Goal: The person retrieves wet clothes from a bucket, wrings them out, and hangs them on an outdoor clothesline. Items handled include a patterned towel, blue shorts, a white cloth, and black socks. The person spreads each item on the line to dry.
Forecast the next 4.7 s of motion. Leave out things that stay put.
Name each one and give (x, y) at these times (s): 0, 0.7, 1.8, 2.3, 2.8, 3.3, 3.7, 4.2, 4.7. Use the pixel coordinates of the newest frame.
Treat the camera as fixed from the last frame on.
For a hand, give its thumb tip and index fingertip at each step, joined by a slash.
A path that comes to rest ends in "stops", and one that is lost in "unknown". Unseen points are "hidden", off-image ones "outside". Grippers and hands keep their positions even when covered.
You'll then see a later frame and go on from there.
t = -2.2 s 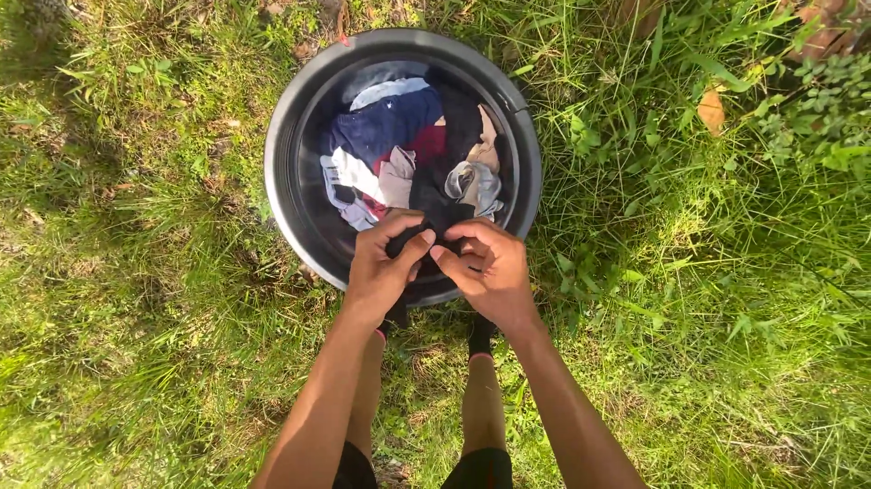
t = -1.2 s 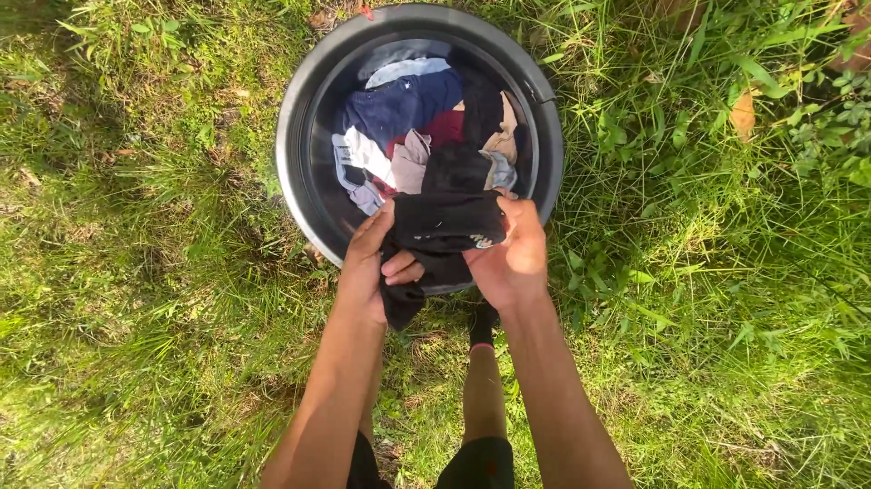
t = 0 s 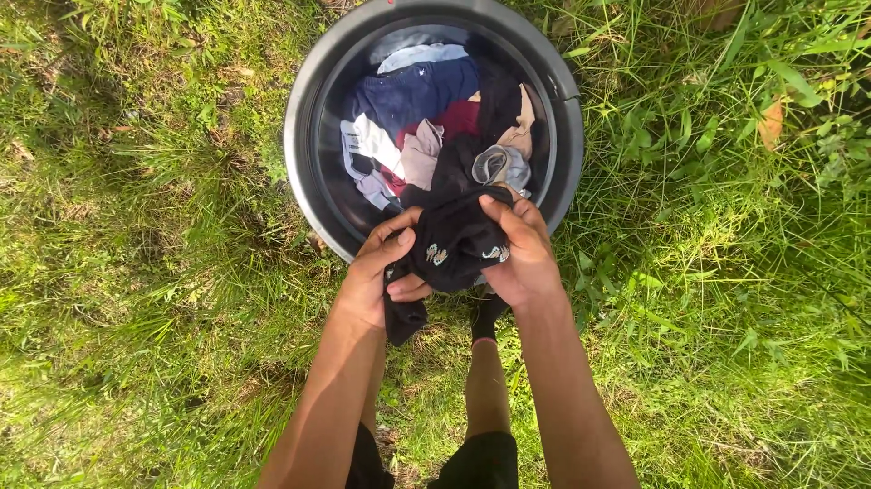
black sock with white logo: (460, 244) (438, 224) (344, 342) (177, 433) outside outside outside outside outside
black sock with white logo: (401, 310) (399, 290) hidden (142, 480) outside outside outside outside outside
left hand: (415, 238)/(428, 227) (424, 223)/(420, 223) (349, 358)/(331, 354) (167, 442)/(155, 456) outside outside outside outside outside
right hand: (477, 197)/(483, 206) (463, 219)/(464, 211) (364, 330)/(357, 316) (163, 420)/(155, 419) outside outside outside outside outside

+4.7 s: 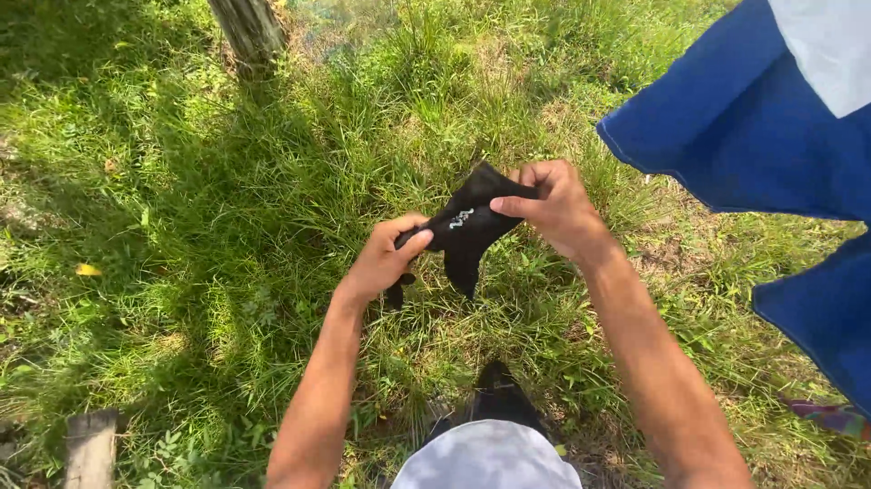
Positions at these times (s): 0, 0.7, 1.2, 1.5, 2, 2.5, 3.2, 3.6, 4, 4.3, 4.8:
black sock with white logo: (471, 228) (466, 168) (449, 175) (437, 174) (398, 119) (386, 104) (407, 127) (423, 134) (426, 153) (421, 162) (417, 170)
black sock with white logo: (396, 289) (414, 216) (424, 219) (414, 210) (337, 152) (318, 132) (362, 140) (364, 168) (389, 196) (389, 203) (385, 215)
left hand: (432, 234)/(440, 238) (430, 143)/(439, 173) (418, 132)/(430, 150) (424, 138)/(430, 144) (346, 88)/(354, 93) (334, 87)/(364, 106) (415, 93)/(396, 103) (412, 132)/(403, 132) (415, 129)/(417, 139) (401, 157)/(407, 152) (399, 173)/(397, 169)
right hand: (495, 210)/(521, 204) (501, 115)/(507, 158) (490, 98)/(469, 127) (441, 138)/(426, 160) (441, 76)/(430, 102) (398, 116)/(409, 113) (417, 108)/(422, 100) (450, 110)/(443, 115) (449, 154)/(452, 143) (421, 142)/(414, 146) (416, 155)/(423, 157)

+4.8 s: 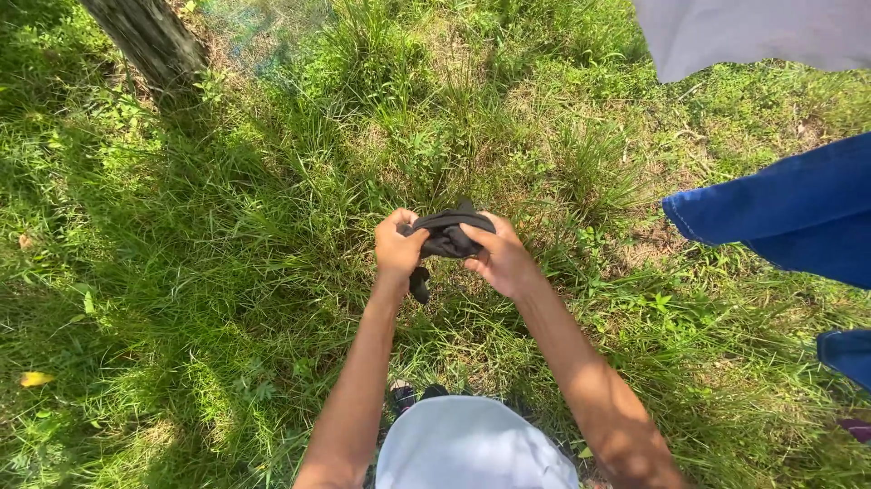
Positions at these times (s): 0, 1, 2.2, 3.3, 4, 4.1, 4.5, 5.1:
black sock with white logo: (452, 232) (467, 243) (483, 249) (481, 244) (464, 222) (466, 232) (492, 248) (451, 230)
black sock with white logo: (419, 283) (438, 289) (434, 305) (436, 301) (377, 276) (393, 284) (372, 299) (399, 262)
left hand: (424, 231)/(422, 228) (454, 233)/(457, 224) (457, 252)/(452, 259) (452, 240)/(451, 246) (383, 206)/(387, 227) (398, 214)/(406, 238) (376, 225)/(381, 246) (452, 235)/(449, 230)
right hand: (457, 226)/(461, 222) (475, 252)/(471, 237) (480, 241)/(486, 241) (482, 243)/(483, 231) (531, 201)/(534, 211) (519, 204)/(522, 215) (519, 208)/(515, 219) (492, 231)/(494, 234)

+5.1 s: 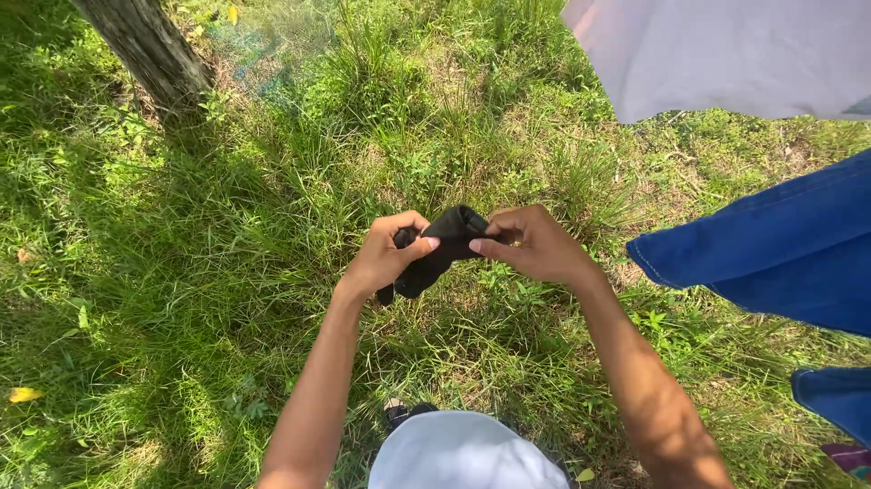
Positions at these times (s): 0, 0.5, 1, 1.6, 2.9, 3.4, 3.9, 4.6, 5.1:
black sock with white logo: (441, 247) (534, 247) (599, 27) outside outside outside outside outside outside
black sock with white logo: (391, 278) (420, 216) (442, 61) (449, 12) outside (478, 6) outside (438, 105) (438, 156)
left hand: (442, 251)/(439, 247) (500, 207)/(516, 150) outside outside outside outside outside (432, 78)/(510, 3) (363, 169)/(374, 150)
right hand: (479, 247)/(482, 250) (512, 209)/(519, 193) outside outside outside outside outside (486, 132)/(477, 101) (509, 149)/(516, 145)

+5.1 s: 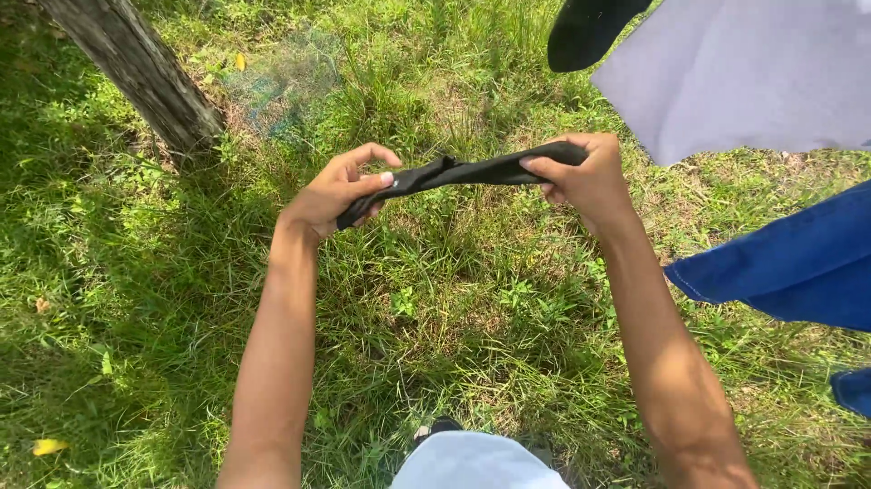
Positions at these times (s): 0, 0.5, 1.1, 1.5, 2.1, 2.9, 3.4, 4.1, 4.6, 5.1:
black sock with white logo: (460, 173) (418, 267) (438, 270) (442, 293) (451, 311) (447, 293) (433, 282) (434, 289) (432, 289) (459, 271)
left hand: (389, 187)/(398, 169) (433, 220)/(438, 203) (442, 272)/(442, 257) (418, 288)/(418, 273) (423, 303)/(420, 288) (432, 286)/(427, 275) (401, 285)/(396, 266) (427, 289)/(410, 269) (421, 279)/(416, 265) (441, 285)/(431, 271)
right hand: (528, 163)/(534, 160) (432, 251)/(438, 232) (448, 261)/(460, 236) (448, 281)/(457, 266) (436, 305)/(436, 303) (453, 293)/(454, 283) (433, 290)/(428, 275) (446, 278)/(441, 277) (436, 296)/(433, 285) (454, 286)/(458, 269)

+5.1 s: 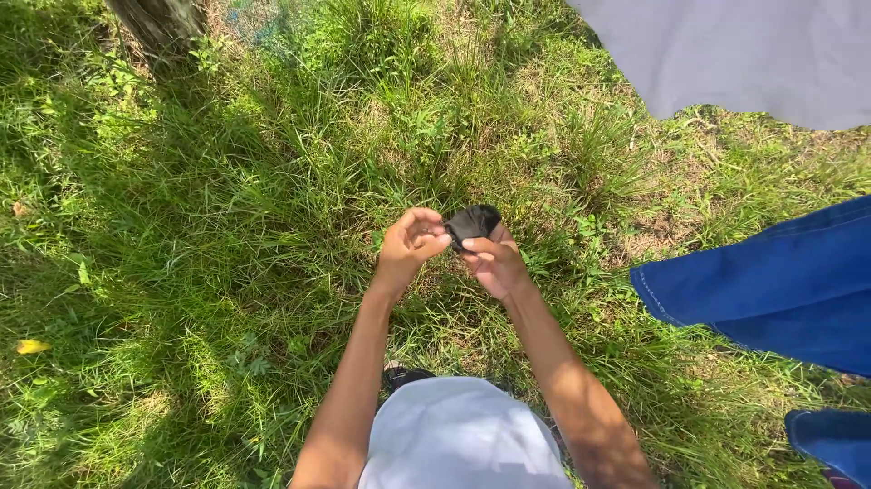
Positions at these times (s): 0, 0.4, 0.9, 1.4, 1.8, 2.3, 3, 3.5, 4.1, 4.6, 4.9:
black sock with white logo: (471, 225) (462, 238) (461, 243) (464, 232) (481, 218) (480, 223) (529, 209) (473, 231) (453, 229) (481, 259) (443, 243)
left hand: (449, 239)/(440, 222) (440, 235)/(442, 232) (437, 235)/(432, 229) (424, 223)/(426, 227) (429, 222)/(427, 200) (469, 237)/(460, 251) (367, 218)/(381, 231) (421, 230)/(423, 231) (374, 228)/(382, 249) (466, 236)/(461, 192) (448, 237)/(447, 230)
right hand: (464, 243)/(470, 223) (461, 238)/(466, 233) (466, 228)/(476, 231) (474, 224)/(476, 222) (479, 219)/(476, 226) (495, 217)/(492, 224) (535, 213)/(537, 212) (501, 225)/(510, 219) (521, 211)/(532, 219) (466, 248)/(467, 240) (471, 234)/(466, 229)

